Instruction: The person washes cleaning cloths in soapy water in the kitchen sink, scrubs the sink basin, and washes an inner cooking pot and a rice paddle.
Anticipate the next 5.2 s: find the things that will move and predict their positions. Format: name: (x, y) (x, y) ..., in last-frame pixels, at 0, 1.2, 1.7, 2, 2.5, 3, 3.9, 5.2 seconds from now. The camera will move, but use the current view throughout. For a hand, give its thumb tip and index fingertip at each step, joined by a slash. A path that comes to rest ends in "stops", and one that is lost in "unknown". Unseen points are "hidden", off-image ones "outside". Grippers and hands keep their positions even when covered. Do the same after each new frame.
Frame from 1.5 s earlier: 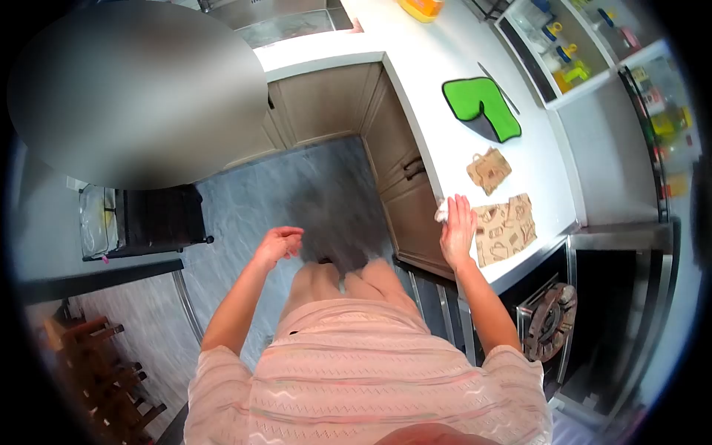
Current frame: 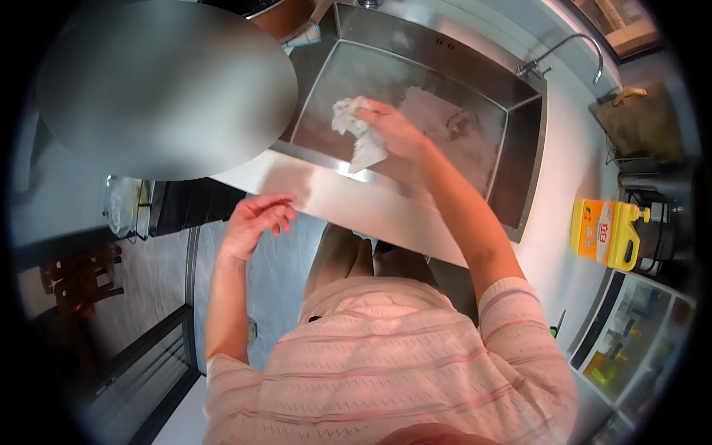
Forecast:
white cleaning cloth: (359, 131) (421, 117) (436, 111) (442, 119) (425, 120) (436, 120) (379, 108) (388, 106)
left hand: (283, 209)/(291, 199) (412, 116)/(407, 122) (406, 112)/(404, 115) (401, 103)/(400, 112) (405, 111)/(406, 118) (418, 98)/(416, 112) (397, 85)/(405, 98) (390, 113)/(383, 105)
right hand: (357, 108)/(349, 108) (430, 122)/(431, 126) (462, 128)/(463, 131) (472, 132)/(471, 136) (444, 113)/(444, 116) (446, 118)/(448, 122) (385, 104)/(382, 100) (400, 91)/(396, 91)

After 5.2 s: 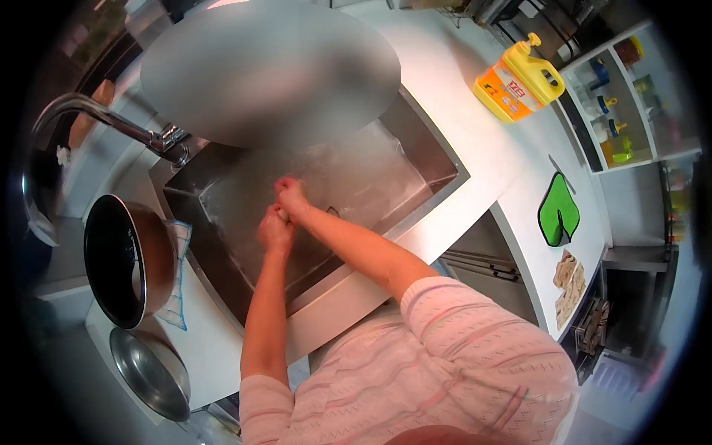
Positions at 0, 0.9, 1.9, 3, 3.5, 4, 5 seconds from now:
white cleaning cloth: (283, 211) (472, 114) hidden hidden (471, 115) stops
green and grey towel: (558, 211) (574, 215) outside hidden hidden hidden hidden
slim metal knife: (561, 174) (561, 174) (561, 174) (561, 174) (561, 174) (561, 174) (568, 72)
left hand: (289, 212)/(279, 212) (501, 136)/(501, 117) outside/(261, 443) unknown
right hand: (274, 183)/(272, 185) (563, 234)/(564, 231) (264, 442)/(261, 443) (263, 418)/(260, 413) (307, 395)/(303, 389) (551, 184)/(550, 180) (586, 89)/(582, 79)

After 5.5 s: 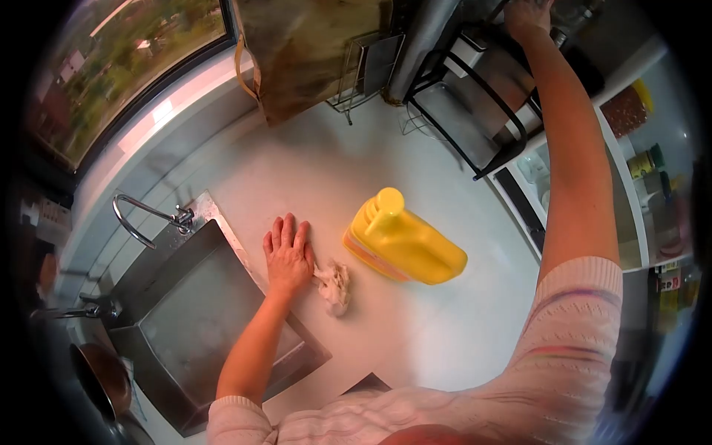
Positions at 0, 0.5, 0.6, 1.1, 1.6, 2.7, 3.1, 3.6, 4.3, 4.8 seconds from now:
brown patterned cloths: (506, 400) (506, 400) (506, 400) (503, 401) (513, 419) (523, 281) (517, 381) (472, 415) (487, 329) (453, 254)
left hand: (305, 245)/(304, 224) (300, 245)/(302, 222) (300, 242)/(302, 220) (296, 232)/(301, 215) (370, 354)/(371, 341) (385, 342)/(381, 326) (383, 345)/(383, 334) (326, 410)/(329, 403) (282, 407)/(285, 402) (335, 307)/(347, 295)
right hand: (512, 20)/(515, 19) (468, 78)/(468, 57) (483, 162)/(483, 138) (508, 400)/(519, 399) (509, 417)/(518, 412) (515, 288)/(520, 282) (502, 398)/(512, 390) (458, 410)/(472, 404) (476, 331)/(487, 319) (440, 255)/(441, 237)

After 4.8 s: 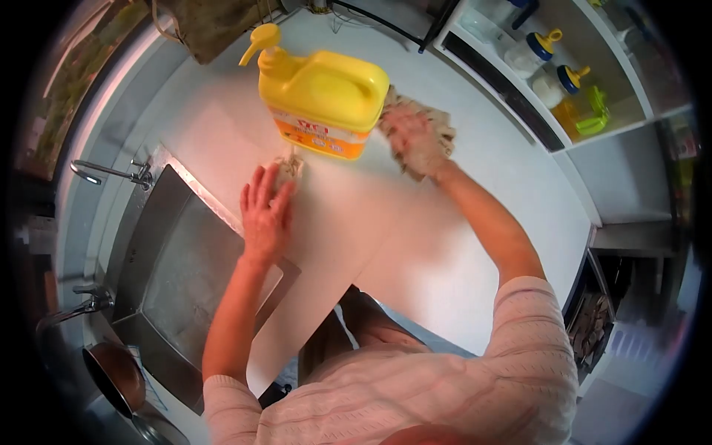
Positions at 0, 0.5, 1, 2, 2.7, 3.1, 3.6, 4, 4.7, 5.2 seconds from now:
white cleaning cloth: (288, 169) (192, 143) (191, 108) stops
brown patterned cloths: (418, 132) (394, 194) (213, 144) (194, 289) (197, 266) (188, 313) (181, 314) (188, 282) (164, 309) (158, 295)
yellow detergent jug: (320, 102) (320, 102) (320, 102) (320, 102) (320, 102) (320, 102) (320, 102) (320, 102) (320, 104) (246, 119)
left hand: (282, 203)/(288, 183) (185, 149)/(184, 146) (162, 210)/(154, 195) (183, 302)/(184, 298) (178, 300)/(185, 296) (177, 300)/(182, 294) (171, 301)/(176, 293) (170, 300)/(181, 293) (145, 298)/(154, 277) (128, 280)/(144, 255)
right hand: (399, 131)/(396, 114) (382, 225)/(371, 195) (194, 169)/(189, 144) (206, 265)/(211, 261) (214, 239)/(218, 236) (171, 304)/(174, 299) (170, 317)/(173, 310) (184, 261)/(187, 253) (316, 67)/(300, 33) (222, 103)/(214, 87)

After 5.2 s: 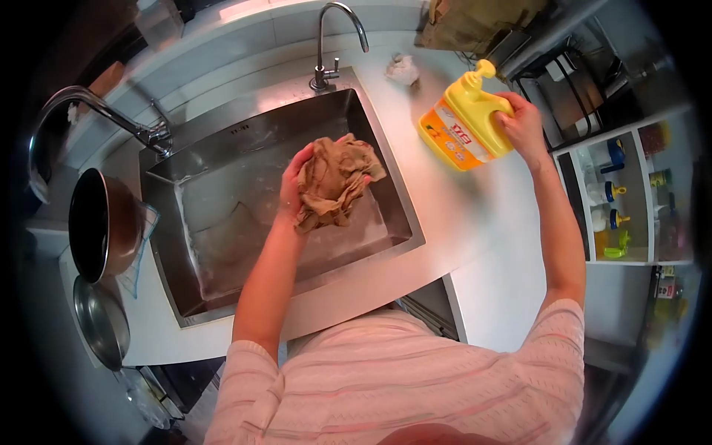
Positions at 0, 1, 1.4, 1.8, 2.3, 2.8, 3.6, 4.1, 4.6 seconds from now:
brown patterned cloths: (335, 180) (402, 116) (314, 185) (267, 232) (234, 245) (255, 225) (270, 218) (271, 222) (272, 202)
yellow detergent jug: (469, 122) (454, 113) (452, 99) outside outside outside hidden hidden hidden
left hand: (314, 143)/(352, 139) (376, 73)/(415, 77) (291, 151)/(326, 145) (246, 206)/(274, 197) (213, 225)/(238, 212) (232, 197)/(258, 193) (253, 203)/(261, 199) (252, 193)/(255, 203) (246, 193)/(252, 189)
right hand: (499, 113)/(495, 98) (428, 35)/(427, 43) (480, 66)/(478, 60) outside outside (253, 198)/(253, 193) (253, 191)/(259, 195) (261, 207)/(271, 209) (277, 184)/(273, 180)

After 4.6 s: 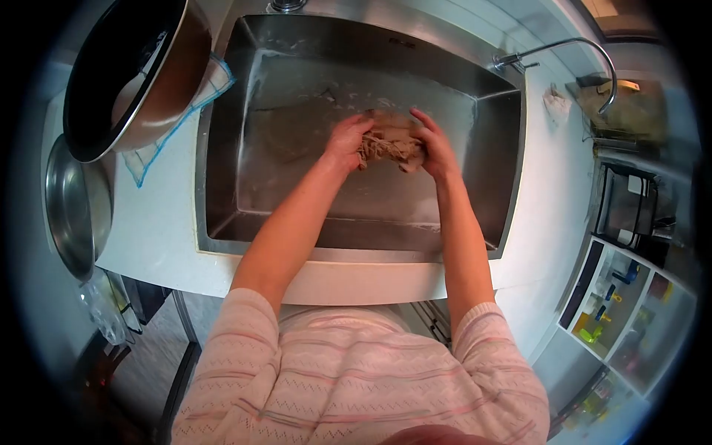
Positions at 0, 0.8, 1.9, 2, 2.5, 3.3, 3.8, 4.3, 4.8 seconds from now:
brown patterned cloths: (392, 142) (384, 151) (388, 145) (390, 145) (365, 153) (391, 149) (381, 142) (377, 147) (387, 137)
left hand: (368, 116)/(372, 114) (385, 123)/(386, 134) (366, 121)/(377, 112) (368, 117)/(376, 119) (360, 122)/(366, 127) (374, 129)/(373, 143) (359, 120)/(362, 125) (366, 123)/(369, 135) (355, 118)/(362, 125)
right hand: (410, 128)/(403, 119) (393, 117)/(393, 126) (409, 155)/(404, 153) (412, 139)/(405, 138) (353, 131)/(358, 130) (403, 139)/(403, 137) (403, 119)/(401, 125) (383, 140)/(386, 140) (412, 121)/(413, 125)

